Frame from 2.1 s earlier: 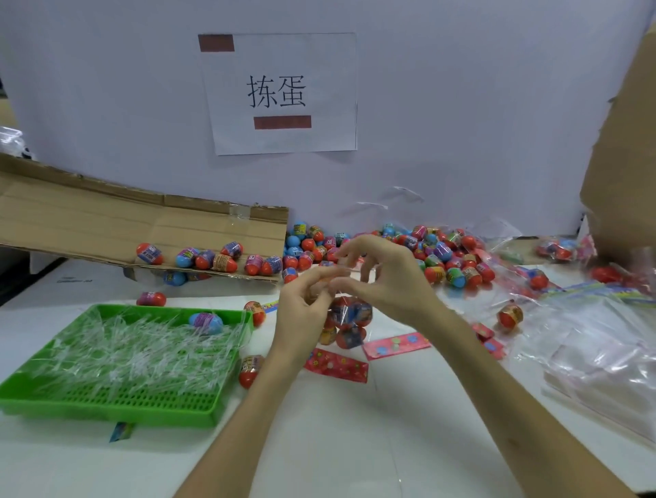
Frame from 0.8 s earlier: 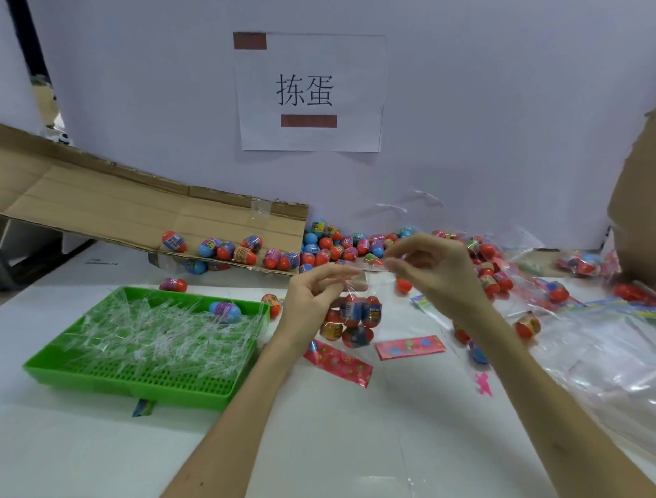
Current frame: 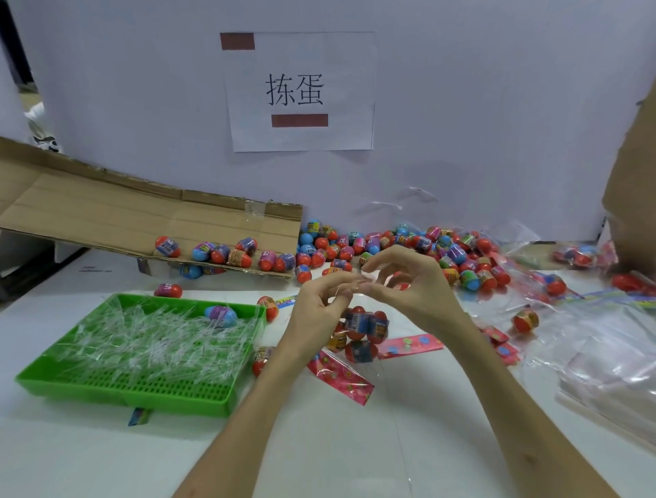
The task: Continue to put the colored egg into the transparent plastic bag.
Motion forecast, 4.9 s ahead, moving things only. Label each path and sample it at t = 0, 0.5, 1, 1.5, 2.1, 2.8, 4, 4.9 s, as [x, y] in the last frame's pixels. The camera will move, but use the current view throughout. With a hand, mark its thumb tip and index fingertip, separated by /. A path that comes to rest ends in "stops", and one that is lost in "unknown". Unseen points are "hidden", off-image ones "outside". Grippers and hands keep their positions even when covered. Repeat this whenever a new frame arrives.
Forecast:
clear bag of colored eggs with red header: [356, 337] [358, 339] [358, 339] [359, 340] [359, 340] [361, 340] [355, 341] [328, 322]
thin clear adhesive backing strip: hidden hidden hidden hidden hidden hidden [363, 277] [434, 244]
left hand: [351, 284]/[368, 271] [351, 286]/[368, 267] [350, 287]/[368, 268] [351, 289]/[364, 266] [346, 290]/[367, 272] [353, 288]/[368, 266] [354, 281]/[360, 272] [291, 274]/[304, 268]
right hand: [359, 282]/[364, 270] [366, 274]/[366, 264] [369, 274]/[369, 265] [365, 278]/[367, 265] [371, 273]/[369, 268] [365, 275]/[367, 263] [364, 279]/[364, 274] [429, 238]/[428, 245]

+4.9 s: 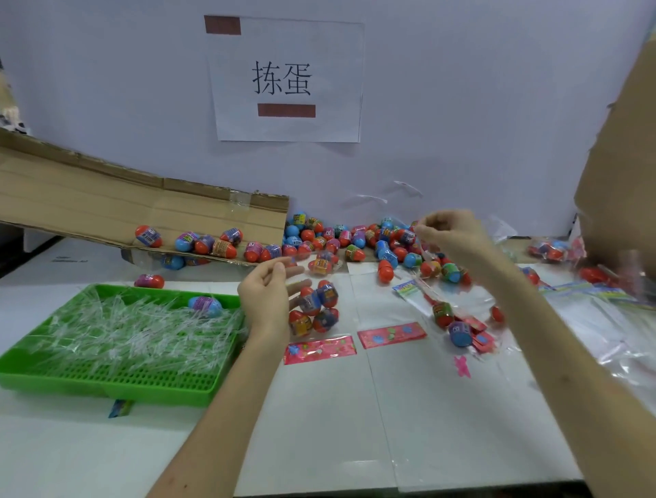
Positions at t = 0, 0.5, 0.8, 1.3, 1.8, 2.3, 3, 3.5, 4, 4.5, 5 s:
clear bag of colored eggs with red header: [315, 312] [324, 313] [327, 311] [336, 300] [349, 293] [360, 291] [363, 295] [364, 296] [365, 297] [362, 304] [368, 291]
left hand: [278, 265]/[291, 259] [288, 263]/[300, 259] [293, 260]/[305, 254] [296, 249]/[305, 241] [325, 265]/[325, 262] [335, 261]/[338, 258] [337, 257]/[345, 259] [329, 262]/[334, 270] [348, 272]/[339, 272] [351, 269]/[358, 276] [333, 286]/[338, 272]
right hand: [414, 230]/[413, 237] [422, 223]/[408, 224] [385, 232]/[380, 238] [363, 272]/[358, 271] [377, 262]/[371, 260] [385, 258]/[379, 252] [387, 259]/[381, 255] [382, 257]/[388, 269] [384, 263]/[396, 274] [381, 272]/[390, 280] [394, 267]/[397, 273]

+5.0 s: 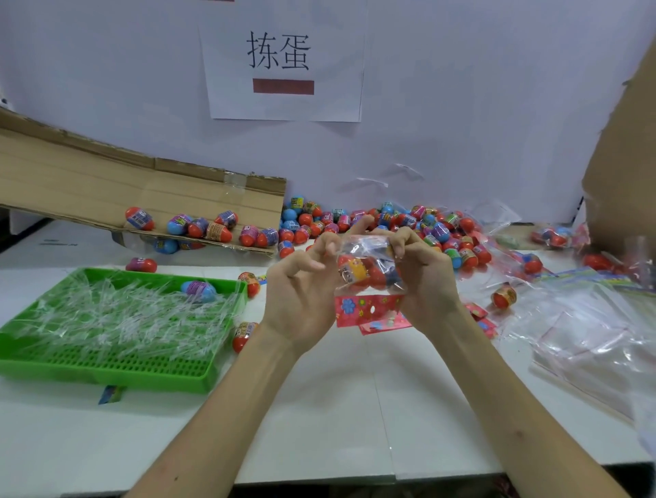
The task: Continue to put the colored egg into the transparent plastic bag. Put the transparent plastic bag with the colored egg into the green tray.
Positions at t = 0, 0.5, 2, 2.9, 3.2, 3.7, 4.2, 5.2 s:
clear bag of colored eggs with red header: [367, 276] [353, 270] [358, 252] [367, 250] [370, 248] [371, 252] [370, 249] [366, 245]
left hand: [331, 270]/[336, 256] [344, 255]/[323, 258] [334, 253]/[330, 262] [339, 248]/[339, 238] [350, 255]/[343, 241] [347, 257]/[350, 245] [341, 255]/[353, 246] [332, 250]/[344, 246]
right hand: [394, 251]/[397, 257] [366, 253]/[368, 241] [382, 245]/[365, 244] [384, 259]/[372, 245] [377, 239]/[374, 231] [384, 247]/[371, 245] [391, 248]/[382, 247] [392, 238]/[384, 233]

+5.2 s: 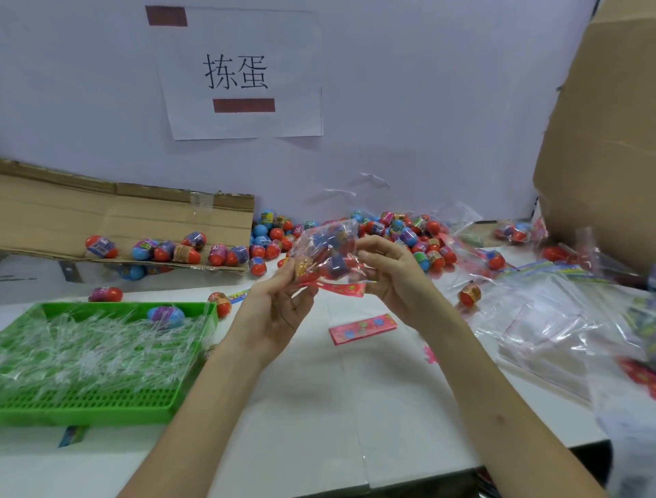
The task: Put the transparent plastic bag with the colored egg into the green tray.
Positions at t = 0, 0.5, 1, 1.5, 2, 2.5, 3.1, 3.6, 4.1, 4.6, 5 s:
clear bag of colored eggs with red header: [329, 257] [351, 281] [522, 223] stops
clear plastic bag with pink-red header: [363, 330] [363, 330] [363, 330] [365, 325] [348, 281] [315, 243] [296, 259] [281, 258] [239, 264] [226, 263] [242, 265]
red egg with blue wrapper: hidden hidden hidden hidden hidden hidden hidden hidden hidden [315, 246] [377, 240]
left hand: [298, 263]/[308, 259] [265, 266]/[288, 265] [286, 272]/[308, 281] [348, 320]/[349, 309] [330, 288]/[336, 291] [324, 268]/[327, 268] [303, 265]/[308, 284] [304, 271]/[312, 275] [266, 266]/[270, 270] [254, 264]/[262, 263] [262, 263]/[275, 262]
right hand: [356, 248]/[348, 243] [371, 251]/[364, 255] [435, 240]/[419, 233] [381, 275]/[383, 267] [380, 276]/[359, 259] [345, 263]/[344, 267] [329, 276]/[327, 287] [324, 270]/[323, 288] [295, 243]/[313, 212] [312, 255]/[307, 243] [353, 222]/[362, 224]

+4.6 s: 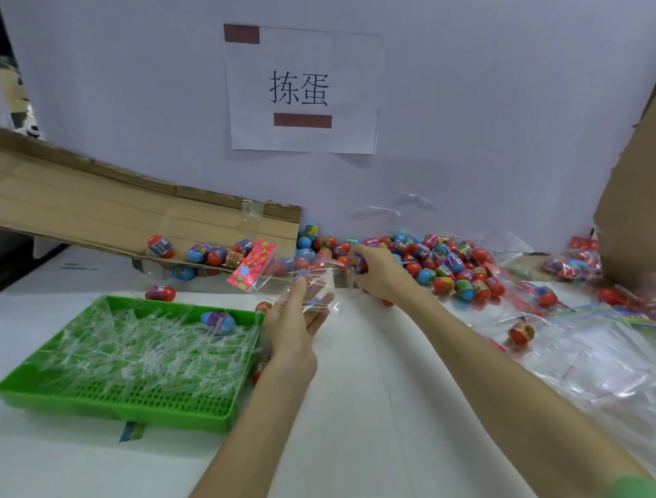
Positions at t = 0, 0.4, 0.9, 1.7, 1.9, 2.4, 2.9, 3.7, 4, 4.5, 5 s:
clear plastic bag with pink-red header: [283, 277] [296, 280] [325, 281] [336, 290] [336, 290] [330, 286] [330, 282] [322, 282] [318, 282] [319, 283] [325, 284]
red egg with orange wrapper: hidden [400, 279] [378, 299] [379, 310] [381, 304] [347, 288] [335, 290] [321, 293] stops
red egg with blue wrapper: [358, 263] [429, 266] [399, 277] [398, 283] [404, 279] [399, 275] [382, 284] [360, 289] [351, 294] [344, 290] [336, 286]
red egg with pink wrapper: hidden [415, 255] hidden hidden hidden hidden [356, 280] [340, 284] [332, 281] [329, 277] [327, 272]
left hand: [305, 279]/[312, 278] [313, 279]/[323, 278] [340, 282]/[356, 282] [368, 297]/[370, 285] [374, 300]/[373, 284] [349, 286]/[342, 272] [359, 295]/[360, 283] [343, 289]/[347, 280] [337, 285]/[339, 276] [345, 284]/[355, 282] [348, 292]/[353, 286]
right hand: [354, 272]/[350, 260] [406, 246]/[414, 248] [373, 266]/[392, 252] [375, 272]/[384, 255] [379, 269]/[393, 253] [369, 269]/[383, 258] [356, 280]/[363, 274] [371, 296]/[354, 271] [365, 294]/[341, 269] [351, 290]/[346, 277] [359, 279]/[376, 257]

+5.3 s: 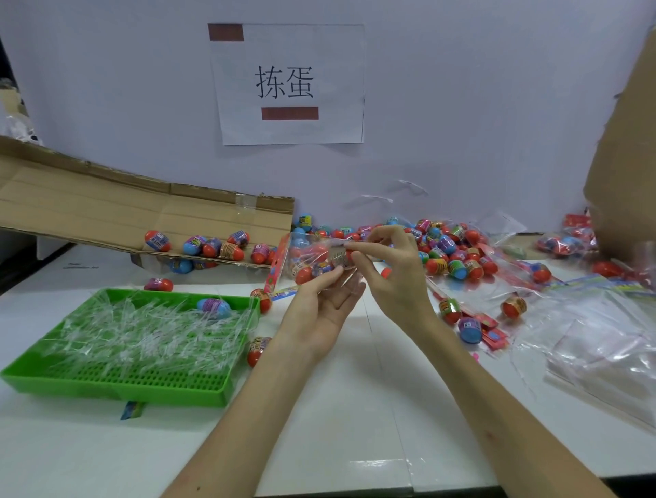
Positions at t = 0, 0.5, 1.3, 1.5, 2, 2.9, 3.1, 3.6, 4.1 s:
clear plastic bag with pink-red header: [310, 262] [315, 262] [313, 259] [314, 259] [319, 256] [308, 253] [308, 254] [362, 250] [371, 293]
red egg with orange wrapper: [305, 274] [307, 271] [306, 266] [303, 266] [305, 266] [297, 271] [298, 274] [352, 256] [387, 300]
red egg with blue wrapper: [325, 270] [327, 272] [326, 269] [323, 267] [324, 264] [317, 269] [318, 268] [363, 263] [389, 276]
red egg with pink wrapper: [317, 253] [317, 251] [316, 246] [315, 245] [317, 245] [310, 246] [312, 246] [341, 243] [361, 298]
red egg with gray-brown wrapper: [343, 256] [341, 254] [342, 252] [341, 253] [342, 251] [334, 248] [336, 251] [383, 241] [359, 258]
left hand: [343, 271]/[350, 261] [351, 281]/[357, 267] [345, 266]/[357, 264] [341, 266]/[355, 266] [346, 267]/[358, 264] [341, 263]/[356, 261] [341, 267]/[356, 262] [348, 268]/[310, 260] [362, 273]/[363, 263]
right hand: [353, 255]/[348, 240] [349, 262]/[349, 238] [350, 260]/[350, 248] [351, 261]/[351, 250] [351, 257]/[355, 251] [346, 252]/[349, 253] [350, 254]/[349, 248] [374, 239]/[395, 217] [383, 236]/[393, 215]

